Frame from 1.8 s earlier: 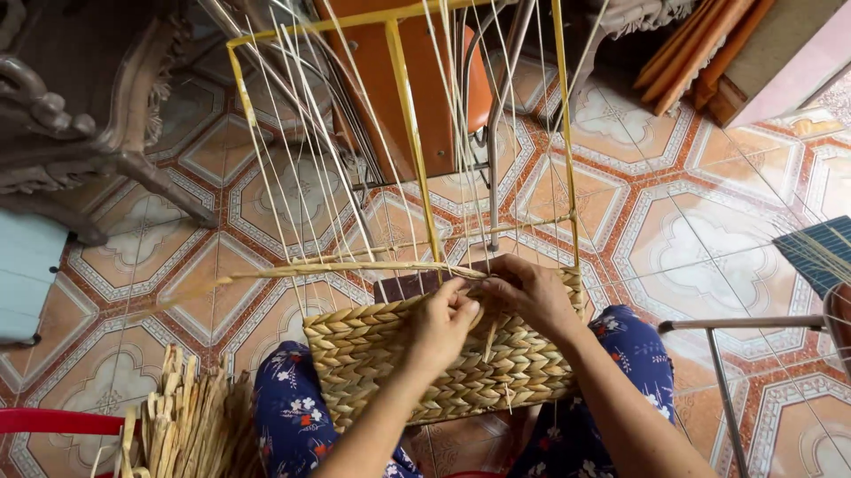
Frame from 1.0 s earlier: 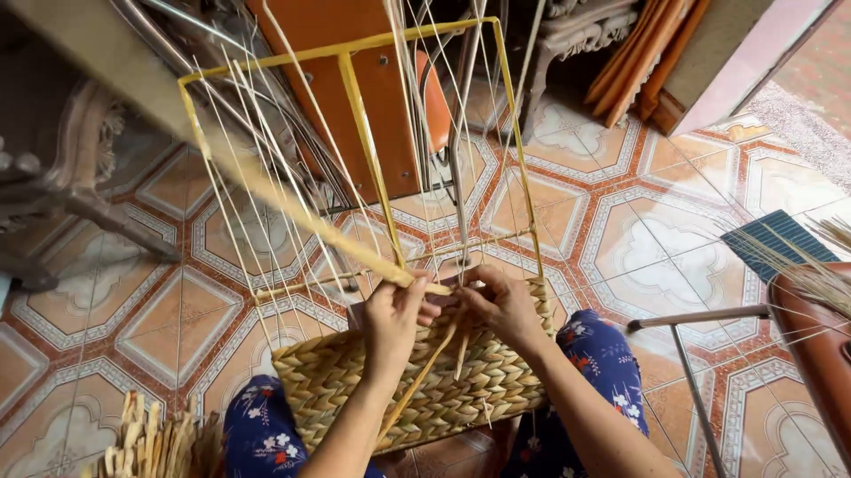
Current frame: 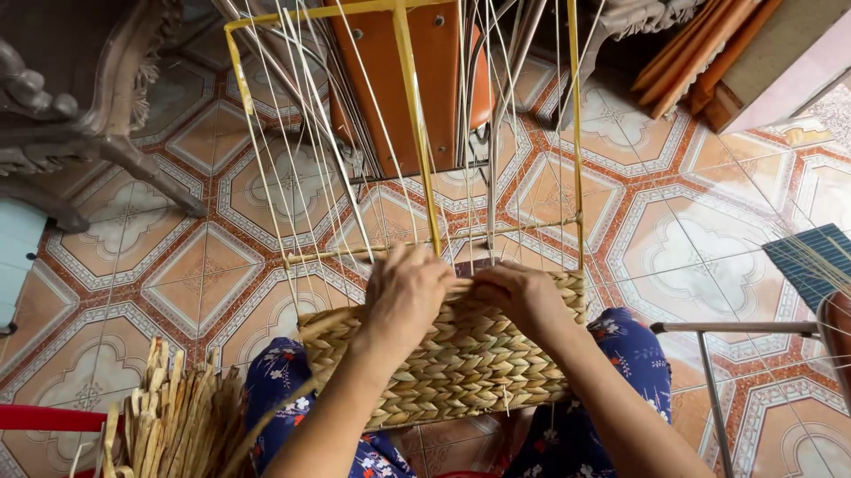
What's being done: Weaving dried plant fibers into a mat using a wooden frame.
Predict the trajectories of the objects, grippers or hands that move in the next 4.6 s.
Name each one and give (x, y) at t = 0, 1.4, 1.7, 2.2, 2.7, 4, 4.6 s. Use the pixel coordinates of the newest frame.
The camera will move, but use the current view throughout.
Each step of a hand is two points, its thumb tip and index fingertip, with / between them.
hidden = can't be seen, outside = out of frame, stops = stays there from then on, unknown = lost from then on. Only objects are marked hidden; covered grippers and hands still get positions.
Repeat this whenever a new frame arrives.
dried fiber strand: (326, 325) (284, 421) (258, 221) (343, 170) (251, 360) (284, 377) (311, 409)
left hand: (466, 276)/(450, 274) (440, 310)/(448, 297) (463, 286)/(450, 282) (434, 269)/(457, 258) (443, 300)/(419, 293) (441, 257)/(443, 253) (418, 273)/(423, 270)
right hand: (480, 289)/(477, 274) (484, 282)/(480, 267) (467, 282)/(467, 271) (469, 276)/(463, 270) (467, 274)/(469, 267) (454, 271)/(453, 275) (456, 281)/(453, 258)

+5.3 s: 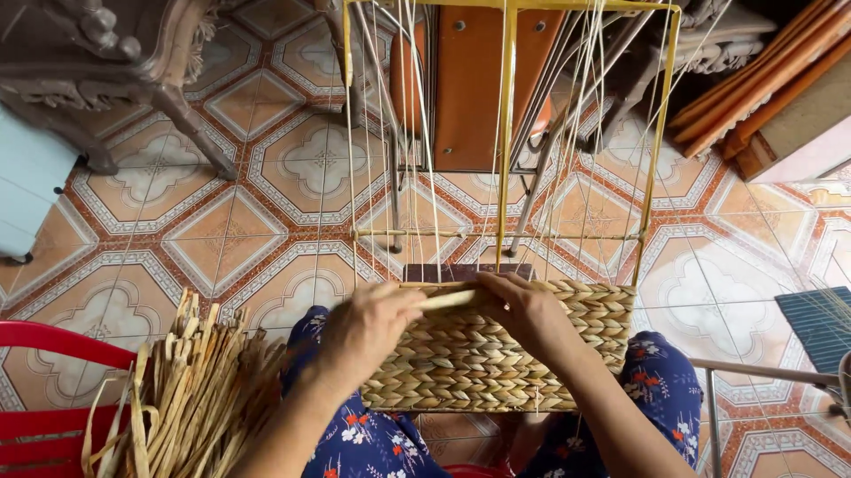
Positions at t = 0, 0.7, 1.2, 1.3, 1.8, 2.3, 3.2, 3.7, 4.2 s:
dried fiber strand: (432, 303) (591, 373) (312, 299) (299, 320) (279, 347) (286, 378) (423, 317) (374, 362) (373, 362)
second dried fiber strand: hidden hidden hidden hidden hidden hidden hidden (150, 450) (137, 386)
left hand: (422, 318)/(419, 303) (471, 278)/(479, 266) (425, 291)/(421, 280) (414, 293)/(413, 287) (430, 283)/(434, 274) (450, 267)/(445, 262) (401, 290)/(392, 284) (160, 363)/(145, 366) (101, 310)/(101, 311)
right hand: (486, 298)/(483, 273) (485, 275)/(479, 270) (472, 285)/(470, 275) (471, 283)/(475, 278) (461, 286)/(459, 274) (466, 274)/(464, 268) (460, 272)/(463, 267) (469, 279)/(462, 265) (467, 277)/(459, 262)

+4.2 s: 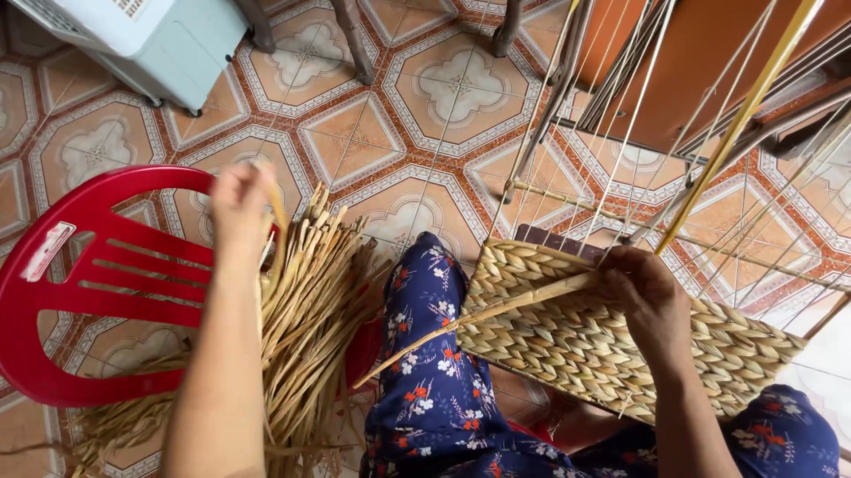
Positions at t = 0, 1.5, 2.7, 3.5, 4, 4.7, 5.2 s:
dried fiber strand: (476, 316) (410, 305) (474, 199) (409, 213) (412, 209) (397, 288) (391, 235)
second dried fiber strand: (270, 252) (495, 337) hidden (363, 249) (468, 50) (396, 225) (389, 212)
left hand: (262, 174)/(260, 174) (580, 275)/(580, 270) (567, 267)/(570, 239) (531, 259)/(545, 238) (564, 241)/(560, 239) (525, 257)/(527, 246) (505, 264)/(520, 250)
right hand: (612, 273)/(607, 254) (606, 272)/(610, 267) (582, 262)/(580, 258) (559, 273)/(563, 250) (576, 261)/(581, 256) (566, 255)/(569, 250) (563, 265)/(565, 247)

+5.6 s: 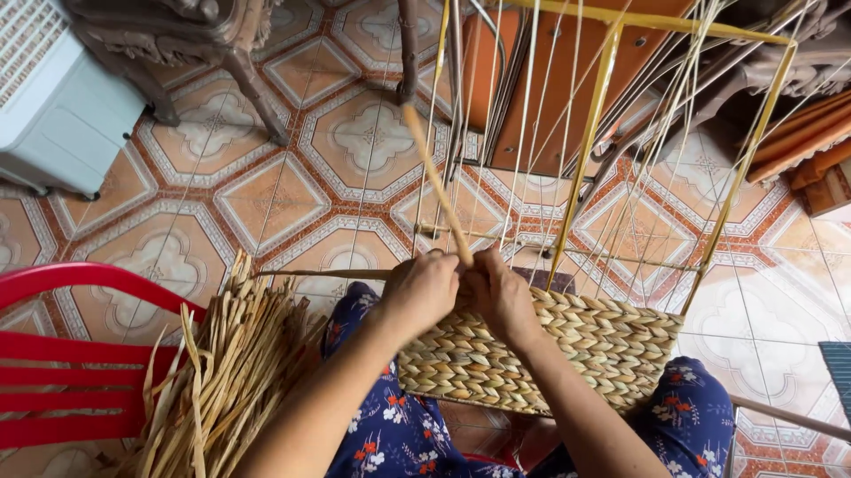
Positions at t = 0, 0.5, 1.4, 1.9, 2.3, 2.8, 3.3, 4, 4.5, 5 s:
dried fiber strand: (436, 186) (371, 249) hidden hidden hidden hidden hidden hidden hidden hidden
second dried fiber strand: (319, 274) (444, 307) (209, 295) (303, 128) (254, 272) (292, 296) (258, 317) (378, 323) (222, 310) (402, 133)
left hand: (459, 269)/(455, 258) (453, 285)/(451, 261) (436, 276)/(434, 264) (447, 252)/(449, 253) (431, 279)/(417, 259) (413, 295)/(425, 267) (432, 276)/(423, 268) (388, 276)/(379, 273) (393, 287)/(402, 270) (410, 263)/(417, 257)
right hand: (472, 272)/(479, 265) (466, 277)/(462, 269) (446, 285)/(449, 266) (463, 271)/(465, 264) (445, 280)/(445, 271) (458, 264)/(459, 264) (441, 273)/(444, 263) (433, 268)/(434, 263) (422, 279)/(422, 259) (429, 262)/(435, 248)

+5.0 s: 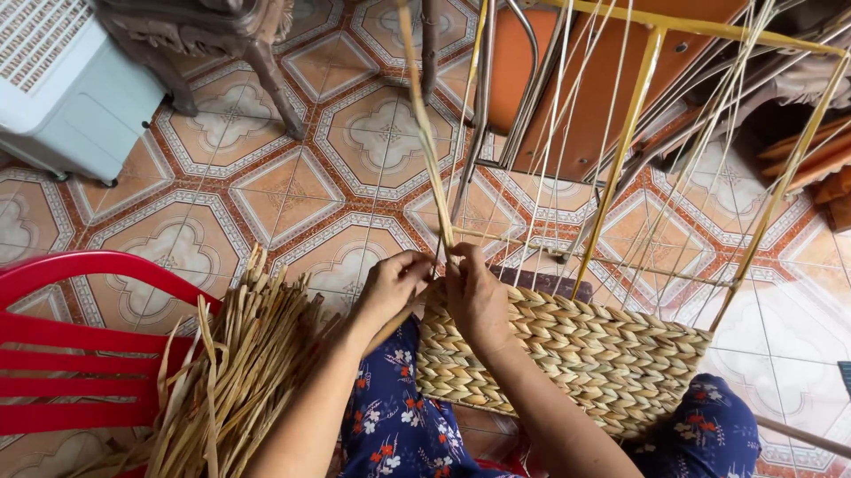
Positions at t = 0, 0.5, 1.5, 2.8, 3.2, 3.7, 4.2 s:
second dried fiber strand: (425, 133) (513, 152) (340, 244) (326, 216) (254, 242) (578, 357) (552, 254)
left hand: (427, 264)/(433, 258) (424, 247)/(432, 256) (429, 332)/(424, 296) (426, 268)/(447, 270) (429, 270)/(433, 265) (430, 282)/(440, 268) (434, 272)/(442, 264)
right hand: (448, 264)/(454, 250) (432, 286)/(436, 259) (410, 259)/(406, 251) (451, 271)/(459, 243) (457, 293)/(451, 290) (449, 350)/(440, 334) (459, 272)/(451, 266)

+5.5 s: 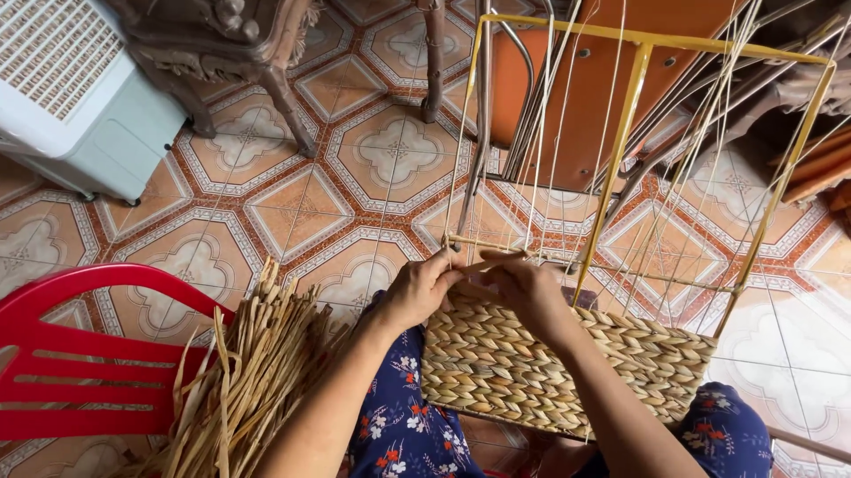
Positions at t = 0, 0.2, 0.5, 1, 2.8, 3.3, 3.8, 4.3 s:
second dried fiber strand: (492, 264) (462, 287) (492, 308) (497, 309) (539, 334) (488, 301) (472, 289) (503, 259)
third dried fiber strand: hidden hidden hidden hidden (770, 421) (630, 304) (626, 318) (648, 350)
left hand: (460, 276)/(459, 271) (456, 266)/(456, 263) (465, 272)/(471, 267) (414, 276)/(416, 268) (465, 272)/(460, 261) (458, 280)/(452, 273) (464, 264)/(457, 253) (480, 273)/(472, 273)
right hand: (490, 277)/(483, 259) (470, 278)/(472, 268) (496, 283)/(505, 273) (522, 315)/(527, 288) (815, 342)/(794, 322) (472, 281)/(483, 266) (467, 283)/(485, 273) (501, 281)/(501, 269)

